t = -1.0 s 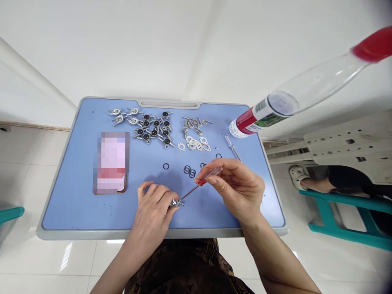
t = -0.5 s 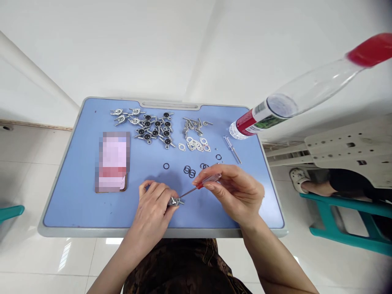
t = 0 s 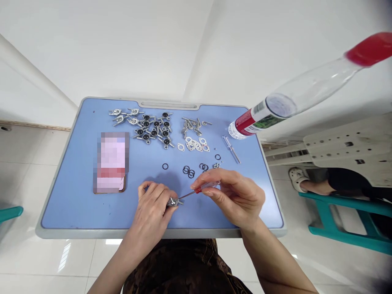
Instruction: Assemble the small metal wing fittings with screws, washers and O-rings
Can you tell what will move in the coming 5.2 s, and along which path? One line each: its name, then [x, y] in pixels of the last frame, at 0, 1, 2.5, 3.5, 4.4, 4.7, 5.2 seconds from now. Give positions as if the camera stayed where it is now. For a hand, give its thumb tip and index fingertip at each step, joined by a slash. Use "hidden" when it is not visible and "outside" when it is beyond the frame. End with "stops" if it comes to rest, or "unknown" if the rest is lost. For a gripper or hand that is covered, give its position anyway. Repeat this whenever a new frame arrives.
small screwdriver with clear and red handle: [198, 190] [196, 201] [189, 203] [190, 197] [199, 204] [194, 203] [190, 206]
right hand: [203, 190]/[201, 181] [208, 206]/[200, 200] [211, 218]/[197, 221] [194, 207]/[186, 206] [208, 204]/[202, 203] [199, 208]/[199, 203] [195, 210]/[187, 203]

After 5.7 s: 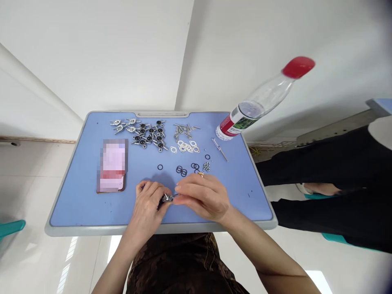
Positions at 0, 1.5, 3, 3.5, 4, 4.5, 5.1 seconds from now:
small screwdriver with clear and red handle: [176, 194] [173, 186] [176, 187] [177, 189] [181, 187] [178, 187] [181, 189]
right hand: [177, 198]/[176, 190] [182, 188]/[166, 178] [170, 189]/[162, 175] [174, 187]/[161, 180] [177, 186]/[165, 174] [172, 187]/[161, 172] [181, 187]/[166, 177]

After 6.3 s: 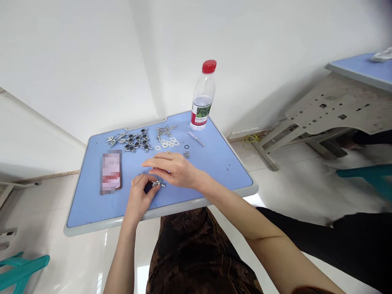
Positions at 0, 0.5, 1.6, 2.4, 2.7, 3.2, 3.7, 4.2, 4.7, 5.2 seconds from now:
small screwdriver with clear and red handle: [156, 171] [157, 165] [155, 166] [151, 163] [151, 163] [150, 166] [152, 167] [153, 168] [157, 162] [158, 163]
right hand: [152, 169]/[143, 166] [158, 162]/[142, 157] [149, 165]/[141, 157] [139, 155]/[135, 143] [140, 155]/[135, 143] [142, 163]/[129, 156] [149, 162]/[136, 158] [151, 163]/[137, 161] [148, 160]/[146, 153] [151, 155]/[149, 149]

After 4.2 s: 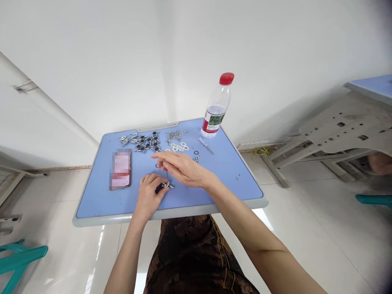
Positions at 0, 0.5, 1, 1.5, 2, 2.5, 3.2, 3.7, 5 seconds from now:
small screwdriver with clear and red handle: [165, 169] [169, 164] [170, 165] [163, 175] [162, 176] [160, 173] [160, 173] [161, 172] [166, 168]
right hand: [164, 164]/[151, 161] [161, 162]/[159, 154] [164, 157]/[162, 150] [161, 171]/[152, 166] [162, 171]/[148, 166] [163, 167]/[150, 161] [162, 168]/[148, 163] [161, 171]/[148, 165] [168, 165]/[155, 162]

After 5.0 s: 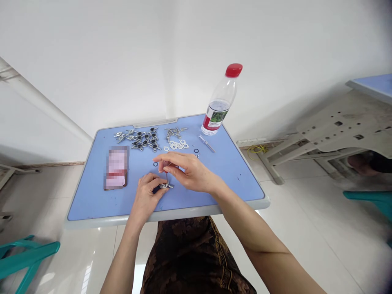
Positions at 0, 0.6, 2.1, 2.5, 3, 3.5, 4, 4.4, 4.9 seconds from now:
right hand: [168, 165]/[153, 162] [165, 165]/[151, 161] [160, 163]/[155, 153] [163, 164]/[151, 155] [166, 162]/[152, 154] [167, 160]/[153, 153] [163, 162]/[151, 158] [159, 161]/[152, 153] [160, 160]/[156, 156]

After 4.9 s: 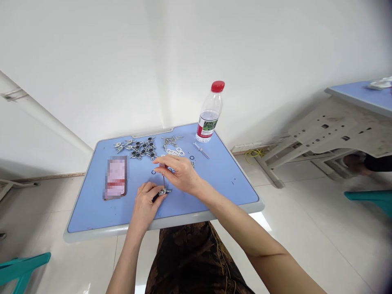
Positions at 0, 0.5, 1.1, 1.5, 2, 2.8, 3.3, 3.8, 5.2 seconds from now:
right hand: [156, 168]/[153, 164] [152, 172]/[148, 166] [155, 167]/[154, 167] [156, 169]/[144, 158] [147, 163]/[136, 150] [160, 167]/[151, 165] [165, 169]/[162, 170] [159, 172]/[156, 173] [158, 171]/[150, 163]

